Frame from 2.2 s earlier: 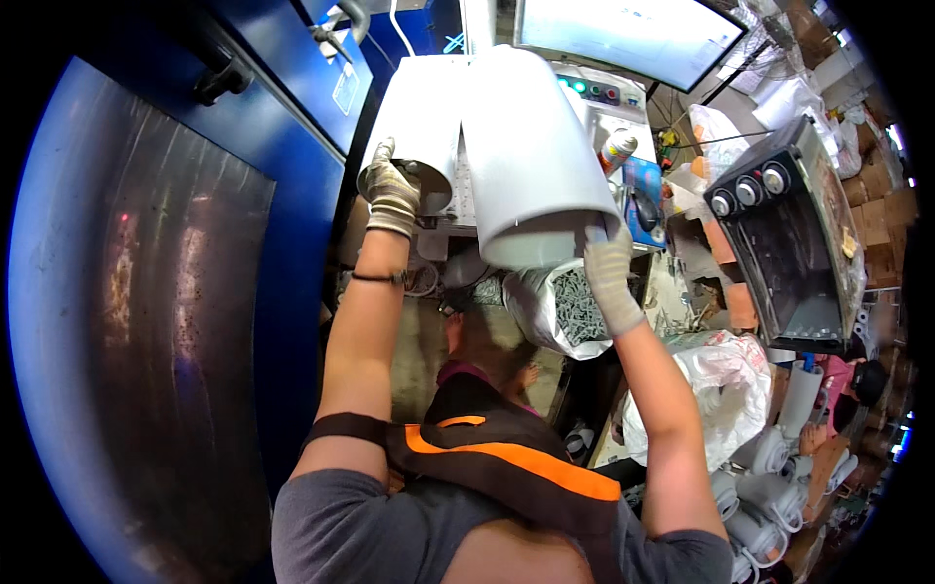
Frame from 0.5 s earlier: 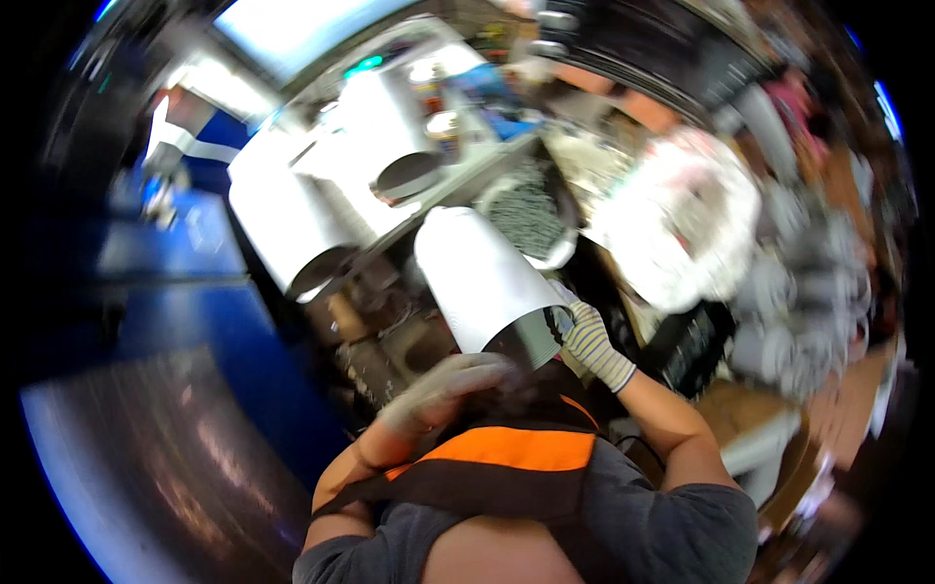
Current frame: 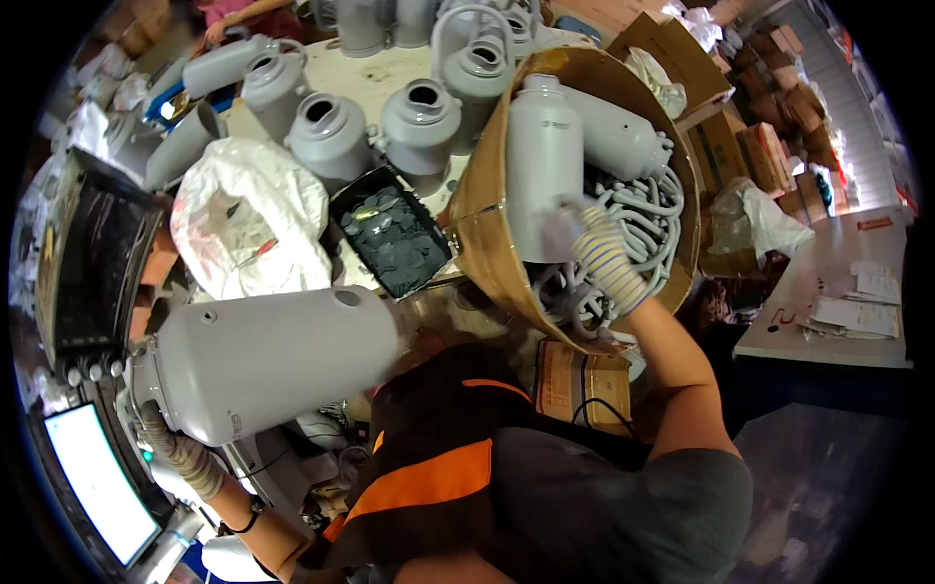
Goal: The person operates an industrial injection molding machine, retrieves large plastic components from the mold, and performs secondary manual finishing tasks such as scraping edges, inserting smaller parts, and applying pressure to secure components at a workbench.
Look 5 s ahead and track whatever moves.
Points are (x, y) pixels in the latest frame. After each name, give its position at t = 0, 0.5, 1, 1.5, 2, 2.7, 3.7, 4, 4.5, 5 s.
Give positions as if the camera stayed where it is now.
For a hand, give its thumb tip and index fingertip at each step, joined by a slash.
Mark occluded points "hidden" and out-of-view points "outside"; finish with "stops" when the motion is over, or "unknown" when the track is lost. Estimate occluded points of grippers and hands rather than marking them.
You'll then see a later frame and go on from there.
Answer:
gray plastic jug body: (270, 365) (264, 281) (255, 287) (231, 299) (227, 302) (241, 300) (264, 296) (263, 300) (255, 315) (260, 324)
gray U-shaped handle: hidden (667, 194) (444, 28) (238, 154) (227, 172) (239, 175) (266, 183) (254, 213) (216, 212) (238, 215)
left hand: (153, 407)/(142, 378) (223, 300)/(197, 277) (237, 302)/(207, 293) (228, 326)/(200, 322) (224, 327)/(204, 329) (233, 324)/(213, 318) (258, 322)/(228, 317) (266, 326)/(232, 319) (260, 353)/(229, 334) (258, 362)/(230, 349)
right hand: (547, 229)/(545, 212) (669, 206)/(675, 203) (542, 95)/(529, 79) (276, 172)/(275, 192) (255, 189)/(262, 208) (265, 210)/(275, 224) (301, 196)/(303, 206) (283, 226)/(288, 238) (243, 213)/(251, 224) (267, 226)/(277, 236)

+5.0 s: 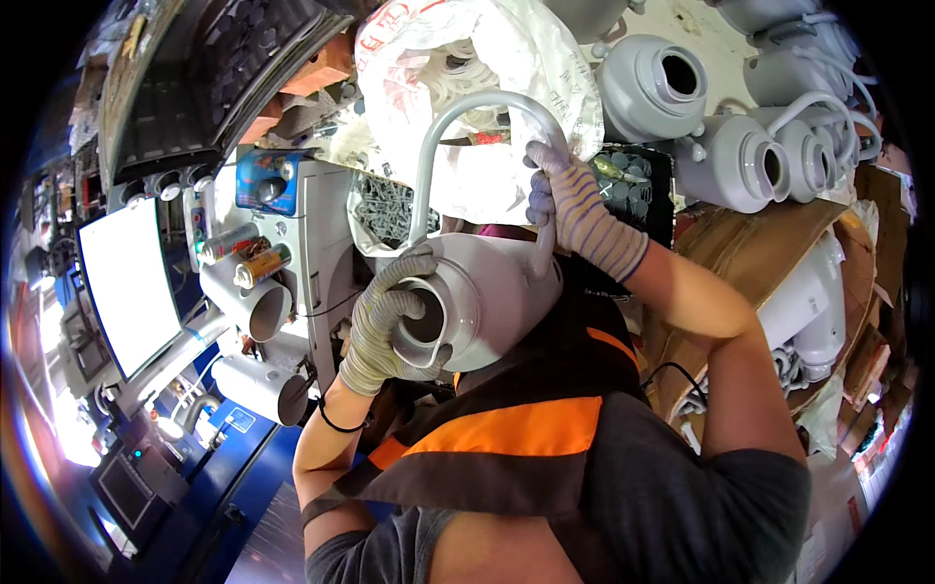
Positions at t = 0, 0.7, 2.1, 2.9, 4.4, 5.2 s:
gray plastic jug body: (475, 299) (478, 304) (532, 272) (495, 275) outside hidden
gray U-shaped handle: (489, 98) (497, 108) (433, 216) (385, 238) hidden hidden
blue and steel sliding machine door: hidden hidden (323, 546) (323, 546) (323, 546) outside
left hand: (451, 344)/(419, 309) (464, 344)/(433, 312) (482, 256)/(487, 249) (424, 297)/(432, 280) (259, 505)/(257, 502) (259, 570)/(269, 566)
right hand: (529, 146)/(530, 162) (536, 166)/(538, 179) (558, 246)/(553, 213) (493, 265)/(473, 221) outside (327, 413)/(317, 399)

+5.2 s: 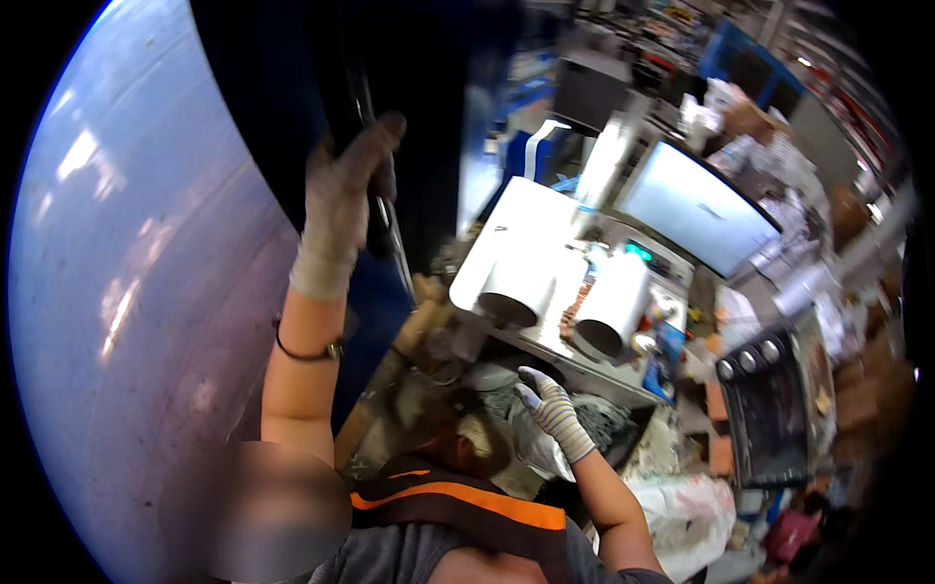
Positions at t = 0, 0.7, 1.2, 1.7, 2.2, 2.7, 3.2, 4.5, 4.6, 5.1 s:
blue and steel sliding machine door: (175, 277) hidden hidden hidden (120, 468) (334, 159) (364, 166) stops
gray plastic jug body: hidden (52, 234) (66, 235) (54, 248) (412, 282) (557, 400) (616, 407) (647, 494) (647, 488) (677, 450)
red-handled trimming knife: hidden hidden hidden hidden hidden hidden hidden (613, 543) (612, 541) (612, 521)
thin gray plastic sprue: hidden hidden hidden (110, 164) (448, 263) (573, 399) hidden (624, 529) (627, 532) (635, 501)
left hand: (396, 124)/(382, 156) (98, 477)/(101, 463) (73, 427)/(77, 427) (99, 492)/(96, 478) (186, 449)/(179, 404) (483, 82)/(468, 101) (550, 275)/(549, 216) (607, 520)/(629, 514) (610, 522)/(633, 511) (619, 492)/(656, 480)
right hand: (518, 388)/(523, 369) (102, 242)/(102, 236) (106, 146)/(108, 157) (94, 185)/(102, 184) (438, 298)/(454, 287) (553, 413)/(565, 413) (578, 415)/(587, 418) (638, 550)/(634, 548) (638, 552)/(638, 548) (638, 527)/(616, 544)

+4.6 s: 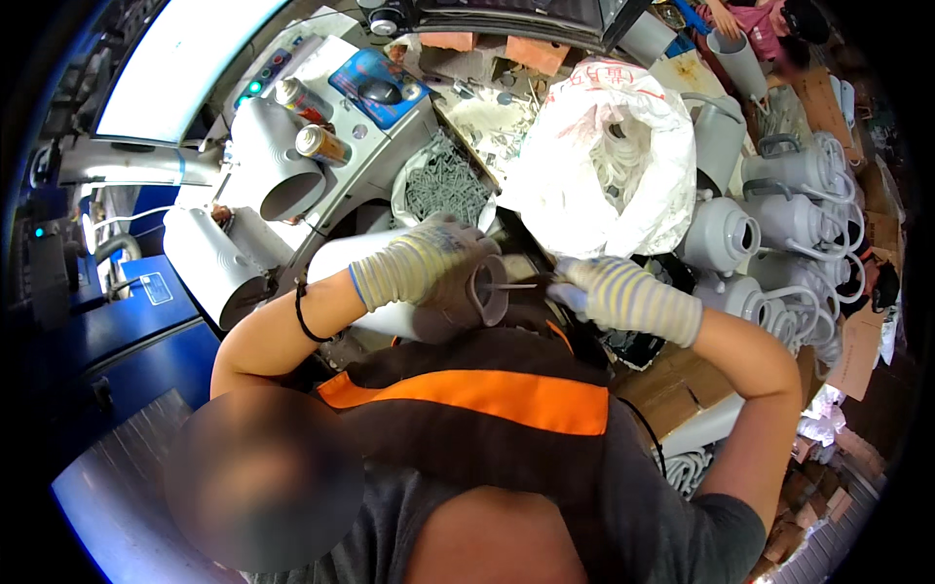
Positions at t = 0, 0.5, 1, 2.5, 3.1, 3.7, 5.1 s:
gray plastic jug body: (406, 285) (387, 199) (408, 162) (616, 182) (597, 165) (421, 135) (405, 239)
red-handled trimming knife: (541, 280) (509, 268) (488, 228) hidden hidden hidden (582, 174)
thin gray plastic sprue: (511, 286) (480, 245) hidden (635, 152) hidden hidden hidden
left hand: (468, 314)/(490, 259) (456, 260)/(462, 206) (463, 214)/(471, 184) (600, 210)/(608, 201) (617, 218)/(594, 209) (413, 159)/(389, 145) (314, 125)/(329, 128)
right hand: (552, 292)/(557, 275) (511, 273)/(525, 302) (466, 234)/(472, 260) (639, 155)/(649, 141) (623, 167)/(640, 151) (480, 26)/(483, 26) (516, 279)/(516, 266)

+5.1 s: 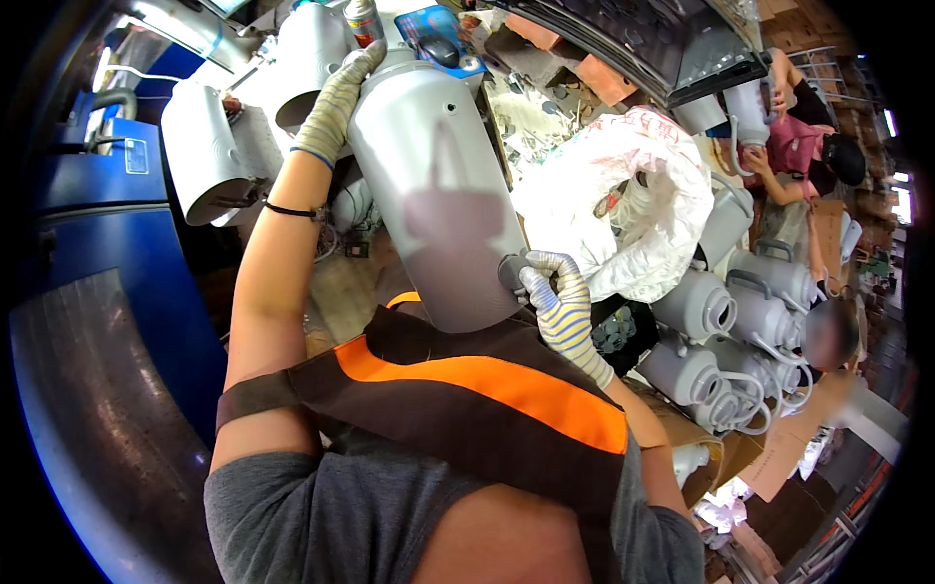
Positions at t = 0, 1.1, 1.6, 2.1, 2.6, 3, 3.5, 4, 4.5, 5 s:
gray plastic jug body: (435, 190) (435, 189) (440, 189) (436, 192) (428, 195) (431, 196) (424, 194) (422, 174) (436, 186) (437, 175)
small dark gray disc: (513, 272) (511, 279) (519, 281) (512, 290) (506, 283) (510, 283) (508, 294) (505, 297) (506, 295) (520, 286)
left hand: (383, 46)/(390, 57) (359, 44)/(386, 54) (374, 43)/(388, 56) (370, 50)/(390, 57) (355, 60)/(375, 65) (358, 59)/(378, 64) (353, 55)/(366, 55) (300, 49)/(347, 43) (335, 45)/(372, 44) (367, 25)/(382, 24)
right hand: (522, 272)/(523, 259) (527, 274)/(512, 254) (529, 283)/(532, 272) (511, 309)/(521, 278) (513, 296)/(518, 265) (514, 287)/(523, 275) (512, 287)/(517, 285) (521, 282)/(505, 264) (520, 289)/(507, 262) (529, 271)/(512, 276)

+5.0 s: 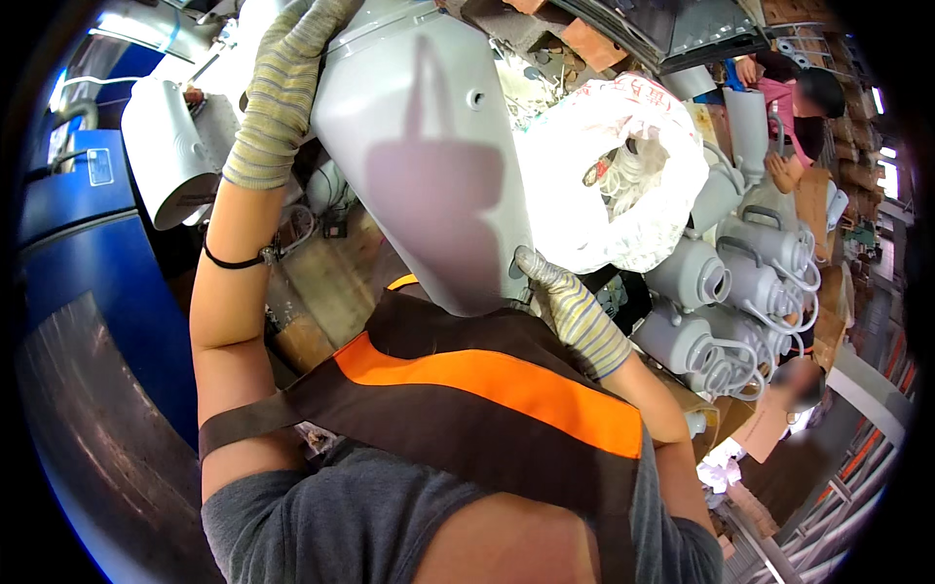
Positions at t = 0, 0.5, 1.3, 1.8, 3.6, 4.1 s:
gray plastic jug body: (427, 153) (409, 144) (372, 193) (447, 181) (426, 172) (430, 172)
red-handled trimming knife: (596, 171) (596, 171) (622, 160) (557, 269) (609, 179) (609, 179)
small dark gray disc: (517, 267) (496, 236) (445, 277) (505, 285) (506, 266) (517, 257)
left hand: outside outside (300, 45)/(315, 61) (429, 7)/(435, 20) outside (359, 16)/(359, 29)
right hand: (527, 251)/(507, 256) (549, 228)/(527, 236) (604, 179)/(613, 178) (597, 272)/(567, 253) (513, 250)/(501, 252) (513, 270)/(531, 221)

